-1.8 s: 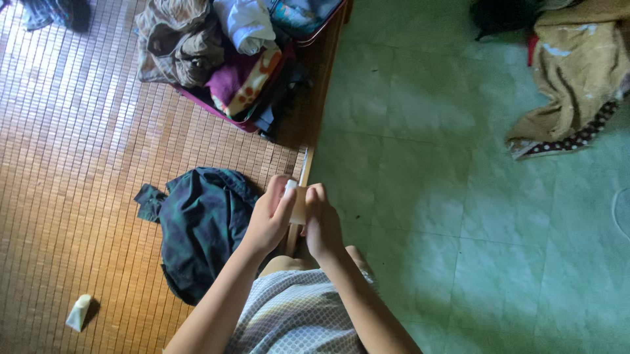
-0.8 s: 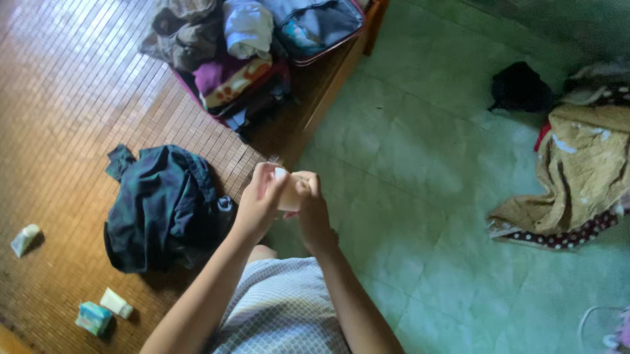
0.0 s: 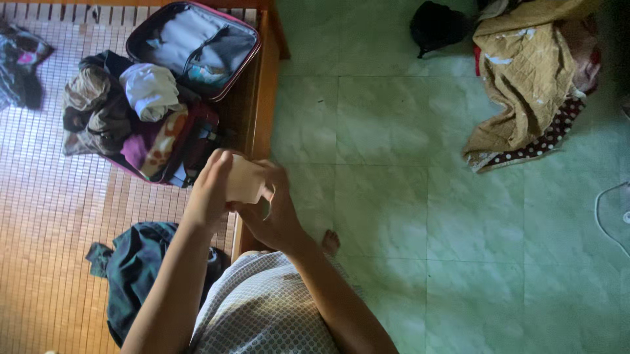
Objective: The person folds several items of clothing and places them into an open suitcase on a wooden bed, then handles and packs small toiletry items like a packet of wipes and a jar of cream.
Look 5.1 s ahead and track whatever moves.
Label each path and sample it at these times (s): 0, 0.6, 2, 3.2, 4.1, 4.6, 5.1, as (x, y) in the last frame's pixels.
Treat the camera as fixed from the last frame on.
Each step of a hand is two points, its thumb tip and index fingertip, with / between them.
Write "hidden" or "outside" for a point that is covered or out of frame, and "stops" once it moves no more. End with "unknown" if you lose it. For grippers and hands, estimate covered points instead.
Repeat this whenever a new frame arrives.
small translucent cream jar: (246, 180) (243, 190) (282, 200) (274, 217) (266, 216) (252, 193) (190, 334)
white jar lid with pink label: hidden hidden (216, 193) (205, 215) (188, 218) (171, 210) (176, 209)
left hand: (231, 159)/(243, 157) (221, 161)/(244, 171) (184, 167)/(235, 172) (167, 195)/(227, 198) (137, 199)/(207, 200) (113, 196)/(185, 193) (119, 198)/(189, 187)
right hand: (243, 204)/(261, 171) (237, 216)/(245, 187) (304, 168)/(266, 177) (293, 186)/(264, 201) (291, 180)/(259, 192) (290, 179)/(256, 169) (268, 276)/(203, 272)

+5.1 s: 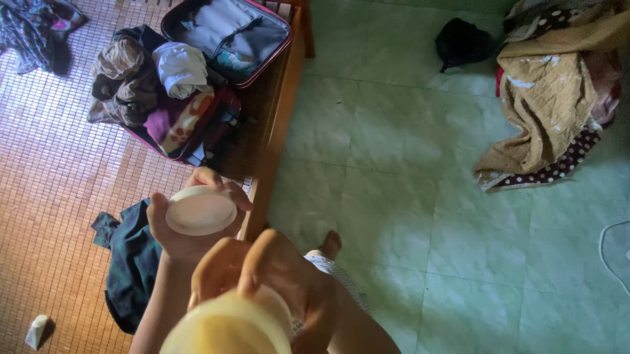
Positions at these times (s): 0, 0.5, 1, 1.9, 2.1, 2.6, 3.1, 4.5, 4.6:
small translucent cream jar: (231, 325) (263, 310) (256, 235) (229, 201) (213, 201) (170, 151) (124, 82) outside outside
white jar lid with pink label: (201, 210) (202, 207) (206, 207) (193, 213) (180, 208) (135, 154) (91, 87) outside outside
left hand: (149, 198)/(214, 190) (149, 194)/(217, 185) (175, 199)/(217, 185) (256, 234)/(218, 174) (239, 233)/(203, 173) (194, 177)/(158, 118) (148, 102)/(104, 51) outside outside
right hand: (306, 272)/(241, 266) (334, 274)/(247, 259) (299, 205)/(247, 179) (263, 207)/(247, 170) (240, 203)/(231, 168) (199, 137)/(188, 123) (148, 59)/(145, 63) outside outside

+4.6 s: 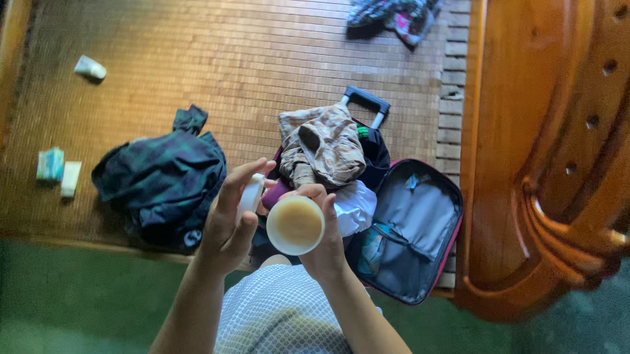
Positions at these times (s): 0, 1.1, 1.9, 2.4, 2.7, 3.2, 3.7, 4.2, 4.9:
small translucent cream jar: (295, 224) hidden (300, 219) (272, 200) (279, 206) (283, 197) (323, 222) (384, 234) (389, 199)
white jar lid with pink label: (251, 198) hidden (290, 218) (257, 195) (264, 193) (274, 191) (315, 215) (376, 232) (383, 200)
left hand: (247, 217)/(257, 165) (310, 262)/(324, 233) (289, 249)/(308, 208) (245, 187)/(266, 165) (280, 201)/(285, 180) (274, 175)/(291, 172) (322, 203)/(335, 195) (372, 233)/(387, 213) (331, 208)/(329, 188)
right hand: (336, 197)/(300, 196) (317, 196)/(288, 191) (323, 192)/(287, 191) (255, 220)/(281, 177) (291, 192)/(275, 197) (282, 200)/(291, 183) (325, 225)/(323, 209) (377, 251)/(380, 228) (383, 206)/(396, 194)

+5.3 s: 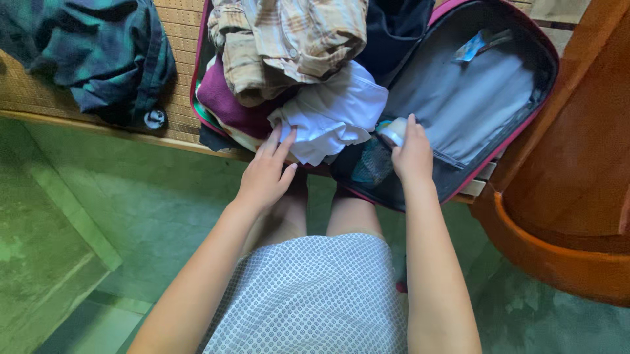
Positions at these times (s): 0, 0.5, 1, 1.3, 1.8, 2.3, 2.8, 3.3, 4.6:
small translucent cream jar: (397, 132) (395, 156) (393, 180) (393, 180) (393, 180) (393, 180) (393, 180) hidden hidden
white jar lid with pink label: (390, 136) (391, 158) (392, 179) (392, 179) (392, 179) (392, 179) (392, 179) hidden hidden
left hand: (295, 169)/(294, 130) (294, 168)/(295, 130) (294, 176)/(295, 134) (290, 182)/(290, 140) (257, 220)/(253, 178) (189, 263)/(164, 228) (215, 348)/(184, 342) outside (70, 344)/(64, 341)
right hand: (400, 145)/(417, 114) (390, 153)/(400, 125) (370, 181)/(395, 154) (361, 205)/(381, 176) (347, 238)/(382, 214) (291, 284)/(303, 255) (277, 323)/(249, 294) (251, 318)/(210, 301) (46, 285)/(22, 279)

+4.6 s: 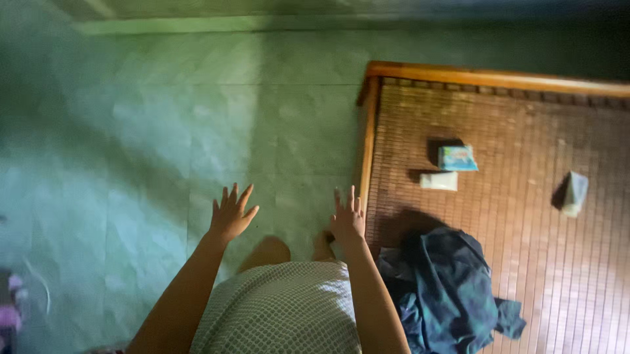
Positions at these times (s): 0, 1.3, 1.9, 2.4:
left hand: (258, 208)/(250, 184) (357, 76)/(379, 73) (392, 96)/(411, 93) (419, 93)/(424, 92)
right hand: (334, 218)/(339, 188) (355, 130)/(384, 136) (389, 140)/(413, 147) (384, 144)/(399, 157)

